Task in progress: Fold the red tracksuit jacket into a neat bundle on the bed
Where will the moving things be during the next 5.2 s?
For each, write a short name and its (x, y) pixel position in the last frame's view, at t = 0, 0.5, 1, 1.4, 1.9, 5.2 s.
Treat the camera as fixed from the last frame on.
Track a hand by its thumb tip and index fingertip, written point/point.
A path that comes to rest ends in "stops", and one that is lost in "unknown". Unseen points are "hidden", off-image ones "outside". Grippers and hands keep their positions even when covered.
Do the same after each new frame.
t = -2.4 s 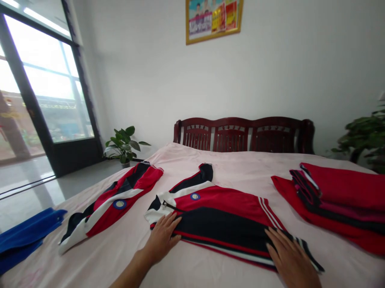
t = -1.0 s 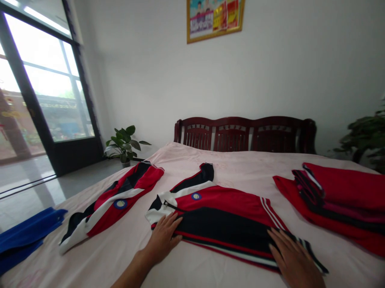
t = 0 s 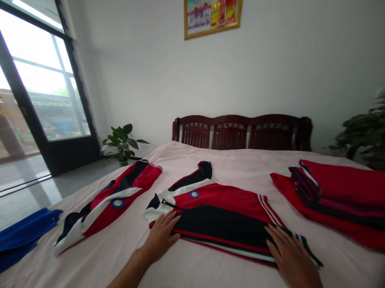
red, navy and white tracksuit jacket: (219, 218) (219, 218) (218, 218) (217, 217) (225, 243) (219, 237)
left hand: (178, 234)/(182, 216) (178, 234)/(181, 216) (159, 234)/(171, 224) (161, 226)/(166, 226) (140, 253)/(155, 254) (183, 184)/(181, 184)
right hand: (271, 243)/(264, 229) (269, 243)/(265, 227) (291, 265)/(271, 234) (302, 255)/(274, 236) outside/(309, 287) (254, 200)/(248, 200)

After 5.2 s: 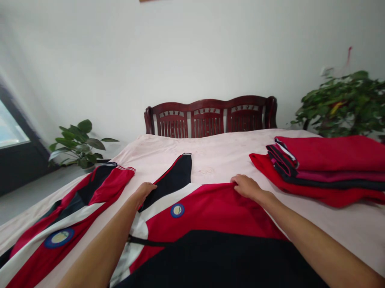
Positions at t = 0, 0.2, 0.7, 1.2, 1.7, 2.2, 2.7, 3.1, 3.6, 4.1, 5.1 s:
red, navy and white tracksuit jacket: (208, 236) (207, 238) (206, 238) (208, 244) (208, 249) (206, 249) (207, 247) (206, 245) (205, 246) (210, 252) (212, 252)
left hand: (160, 184)/(159, 184) (161, 187)/(158, 191) (154, 188)/(152, 189) (150, 197)/(146, 196) (156, 215)/(155, 203) (161, 201)/(157, 194) (182, 192)/(183, 191) (174, 200)/(179, 195) (166, 215)/(167, 215) (161, 216)/(160, 216) (145, 211)/(150, 206)
right hand: (238, 186)/(233, 187) (249, 198)/(243, 200) (256, 198)/(250, 198) (261, 202)/(253, 204) (228, 208)/(218, 206) (208, 223)/(197, 215) (208, 225)/(197, 217) (204, 183)/(201, 187) (209, 173)/(206, 166) (261, 189)/(261, 176) (266, 200)/(261, 194)

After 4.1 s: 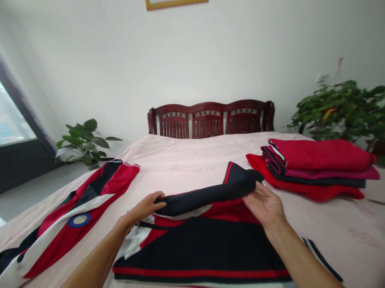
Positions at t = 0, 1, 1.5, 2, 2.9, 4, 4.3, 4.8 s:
left hand: (166, 204)/(165, 205) (152, 201)/(156, 197) (162, 201)/(161, 202) (159, 197)/(156, 196) (173, 212)/(175, 201) (157, 198)/(158, 198) (156, 198)/(158, 196) (154, 198)/(156, 193)
right hand: (252, 182)/(252, 172) (257, 194)/(253, 189) (265, 182)/(260, 177) unknown

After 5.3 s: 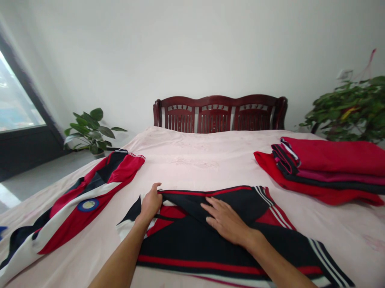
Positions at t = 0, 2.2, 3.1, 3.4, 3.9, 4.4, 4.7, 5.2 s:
red, navy and white tracksuit jacket: (209, 232) (210, 228) (198, 232) (187, 233) stops
left hand: (157, 196)/(160, 185) (266, 231)/(250, 206) unknown
right hand: (209, 215)/(203, 202) (278, 213)/(285, 225) (209, 204)/(204, 203) (203, 220)/(200, 215) (201, 220)/(204, 207) unknown

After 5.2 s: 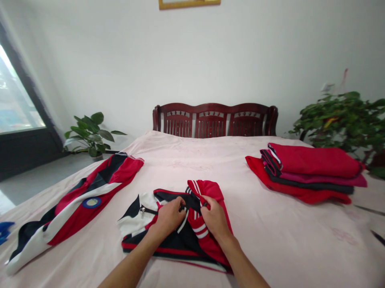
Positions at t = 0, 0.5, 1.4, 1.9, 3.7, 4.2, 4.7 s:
red, navy and white tracksuit jacket: (182, 226) (183, 226) (183, 227) (183, 225) (183, 218) (183, 220) (186, 219)
left hand: (180, 212)/(184, 207) (190, 190)/(187, 190) (200, 209)/(202, 197) (220, 235)/(219, 215) unknown
right hand: (204, 208)/(200, 197) (208, 212)/(204, 197) (206, 215)/(198, 216) (217, 189)/(215, 185) (183, 205)/(188, 190) (186, 202)/(185, 191) (212, 199)/(211, 195)

